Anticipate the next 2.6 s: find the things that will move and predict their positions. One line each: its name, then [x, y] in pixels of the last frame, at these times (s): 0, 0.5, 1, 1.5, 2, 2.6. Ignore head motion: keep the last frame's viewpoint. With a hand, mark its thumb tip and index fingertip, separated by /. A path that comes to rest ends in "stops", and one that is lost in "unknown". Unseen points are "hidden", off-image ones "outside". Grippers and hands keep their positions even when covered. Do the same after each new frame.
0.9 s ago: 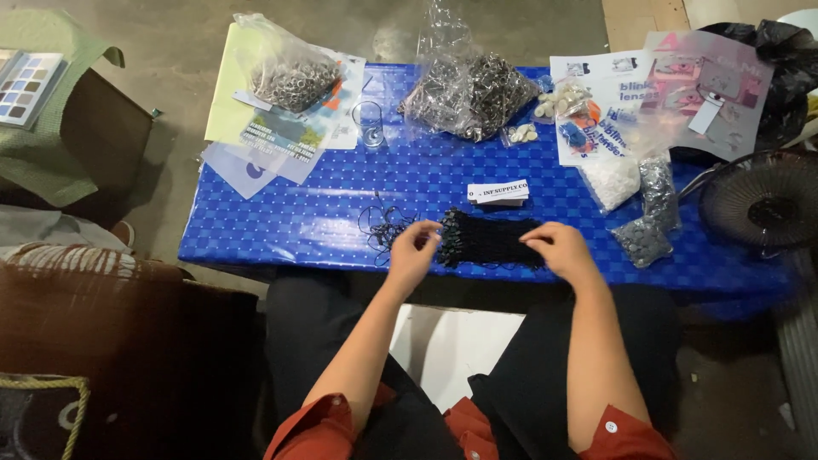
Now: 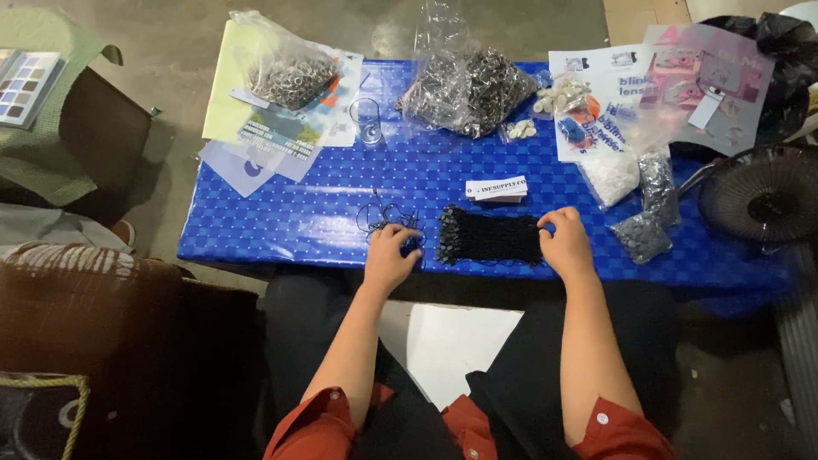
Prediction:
tangled clump of black tag strings: [391, 225] [399, 229] [404, 230] [415, 240] [411, 242] [404, 244]
left hand: [417, 254]/[418, 238] [406, 223]/[410, 218] [393, 199]/[399, 192] [416, 212]/[423, 208] [400, 237]/[401, 211] [385, 249]/[392, 235]
right hand: [543, 232]/[539, 229] [509, 225]/[503, 225] [489, 231]/[483, 230] [424, 252]/[423, 237] [433, 245]/[429, 239] [436, 257]/[425, 245]

